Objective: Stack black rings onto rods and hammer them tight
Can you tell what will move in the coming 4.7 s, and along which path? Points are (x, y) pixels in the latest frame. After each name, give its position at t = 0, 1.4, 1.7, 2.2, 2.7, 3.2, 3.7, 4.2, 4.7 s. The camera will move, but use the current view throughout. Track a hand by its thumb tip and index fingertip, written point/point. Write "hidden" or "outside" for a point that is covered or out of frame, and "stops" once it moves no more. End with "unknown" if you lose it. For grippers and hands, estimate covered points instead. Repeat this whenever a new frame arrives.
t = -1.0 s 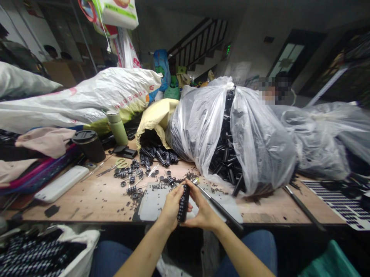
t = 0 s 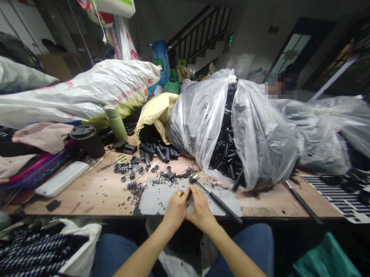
hammer with black grip: (216, 199) (194, 223) (217, 201) (216, 195) (219, 197) (222, 198) stops
rod stacked with black rings: hidden hidden hidden hidden hidden (173, 178) (179, 183) (182, 194) (182, 193)
black plastic sleeve: hidden hidden hidden hidden hidden hidden (228, 146) (196, 193) (189, 187)
left hand: (186, 200)/(190, 187) (193, 214)/(189, 193) (191, 207)/(193, 202) (173, 180)/(173, 176) (156, 178)/(160, 175) (169, 166)/(168, 161) (181, 183)/(181, 176) (195, 186)/(189, 191) (186, 180)/(187, 184)
right hand: (189, 207)/(192, 185) (192, 223)/(194, 230) (213, 202)/(216, 209) (197, 181)/(197, 179) (173, 153)/(175, 152) (172, 186)/(175, 183) (228, 148)/(229, 148) (200, 193)/(191, 186) (192, 189)/(187, 179)

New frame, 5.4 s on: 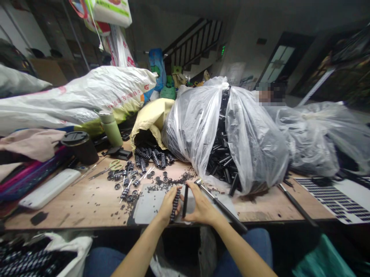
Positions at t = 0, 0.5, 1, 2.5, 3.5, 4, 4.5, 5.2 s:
hammer with black grip: (220, 205) (220, 205) (220, 205) (216, 225) (212, 205) (211, 206) (211, 211) (214, 210)
rod stacked with black rings: (175, 205) (179, 208) (179, 211) (182, 204) (188, 217) hidden hidden hidden
black plastic sleeve: (186, 201) (183, 208) (182, 210) (183, 205) (190, 218) hidden hidden hidden
left hand: (180, 190)/(182, 187) (183, 189)/(185, 195) (183, 192)/(187, 201) (195, 221)/(190, 200) (189, 208)/(191, 200) (161, 150)/(154, 149) (180, 169)/(176, 158) (195, 208)/(200, 202)
right hand: (183, 219)/(185, 183) (180, 227)/(181, 189) (177, 234)/(182, 192) (215, 224)/(213, 234) (210, 203)/(212, 211) (206, 202)/(210, 208) (217, 162)/(217, 158) (208, 201)/(209, 203)

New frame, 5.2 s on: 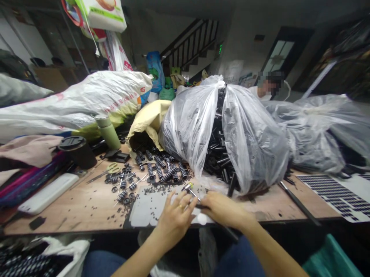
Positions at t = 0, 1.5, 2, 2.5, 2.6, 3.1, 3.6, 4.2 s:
hammer with black grip: (212, 213) (216, 195) (216, 195) (216, 195) (216, 195) (216, 195) (200, 216) (200, 214)
rod stacked with black rings: hidden (162, 199) (166, 214) (168, 215) (168, 215) (171, 205) (170, 202) (169, 202)
black plastic sleeve: hidden (187, 209) (170, 214) (172, 215) (172, 214) (172, 206) (171, 202) (170, 202)
left hand: (190, 211)/(195, 205) (164, 187)/(165, 186) (170, 194)/(174, 192) (174, 194)/(178, 200) (175, 196)/(179, 199) (171, 209)/(179, 201) (177, 211)/(179, 199) (171, 206)/(178, 195)
right hand: (203, 204)/(205, 206) (187, 224)/(192, 189) (172, 238)/(175, 192) (171, 234)/(173, 193) (171, 232)/(174, 194) (211, 193)/(211, 192) (197, 210)/(199, 222) (199, 210)/(201, 222)

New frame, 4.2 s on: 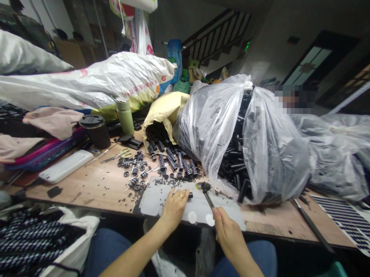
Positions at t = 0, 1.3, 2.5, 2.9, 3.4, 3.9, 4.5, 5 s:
hammer with black grip: (216, 215) (199, 220) (229, 214) stops
rod stacked with black rings: (181, 195) (177, 199) (186, 213) (186, 213) (186, 213) hidden hidden hidden
black plastic sleeve: (182, 196) (178, 201) (186, 216) (186, 216) (186, 216) hidden hidden hidden
rod stacked with black rings: hidden hidden hidden (184, 173) (186, 185) (177, 199) (183, 207) (184, 201)
black plastic sleeve: hidden hidden hidden (235, 175) (194, 189) (190, 209) (187, 207) (186, 201)
left hand: (180, 199)/(188, 190) (193, 215)/(189, 192) (167, 155)/(165, 154) (189, 173)/(188, 166) (196, 185)/(193, 186) (183, 181)/(186, 177) (189, 187)/(191, 191) (186, 205)/(194, 197)
right hand: (213, 210)/(212, 221) (193, 211)/(190, 219) (234, 183)/(237, 184) (239, 182)/(237, 183) (191, 205)/(196, 171) (190, 238)/(193, 189) (183, 226)/(190, 185) (199, 210)/(204, 193)

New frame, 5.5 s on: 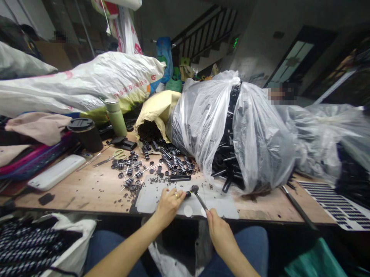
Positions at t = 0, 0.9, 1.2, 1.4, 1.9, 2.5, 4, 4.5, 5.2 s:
hammer with black grip: (210, 215) (211, 204) (220, 201) (222, 204) (222, 204) (222, 204) (222, 204) (214, 217) (198, 215)
rod stacked with black rings: (179, 195) (183, 209) hidden hidden hidden hidden hidden hidden hidden
black plastic sleeve: (180, 195) (184, 210) hidden hidden hidden hidden hidden hidden hidden
black plastic sleeve: (180, 178) (180, 178) (177, 177) (189, 191) (194, 197) (196, 199) (184, 198) (181, 195) (176, 196)
rod stacked with black rings: hidden hidden hidden hidden hidden (172, 176) (183, 197) (180, 194) (176, 195)
left hand: (179, 201)/(187, 195) (186, 203)/(189, 195) (177, 180)/(181, 182) (190, 192)/(188, 201) (189, 185)/(188, 186) (176, 163)/(178, 161) (183, 203)/(191, 195) (180, 203)/(188, 195) (186, 202)/(189, 192)
right hand: (210, 212)/(209, 220) (210, 202)/(210, 210) (214, 194)/(216, 193) (193, 206)/(200, 180) (191, 211)/(195, 181) (192, 212)/(199, 181) (202, 201)/(205, 191) (214, 214)/(213, 224) (196, 213)/(197, 221)

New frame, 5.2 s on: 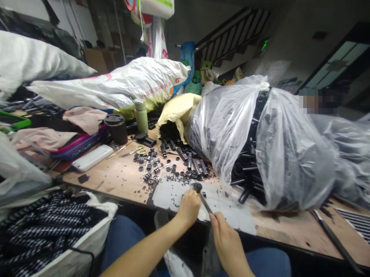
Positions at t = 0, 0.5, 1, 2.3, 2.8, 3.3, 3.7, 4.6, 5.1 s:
hammer with black grip: (213, 219) (227, 209) (226, 211) stops
left hand: (200, 204)/(203, 195) (145, 182)/(147, 172) (140, 182)/(142, 180) (167, 156)/(163, 155) (168, 153)/(167, 140) (175, 149)/(168, 142) (187, 154)/(176, 152) (187, 198)/(192, 188) (189, 192)/(191, 186)
right hand: (212, 217)/(211, 225) (220, 203)/(223, 203) (174, 176)/(171, 173) (217, 197)/(216, 193) (211, 201)/(209, 198) (204, 204)/(203, 201) (201, 185)/(199, 183) (195, 187)/(195, 182) (192, 188)/(193, 185)

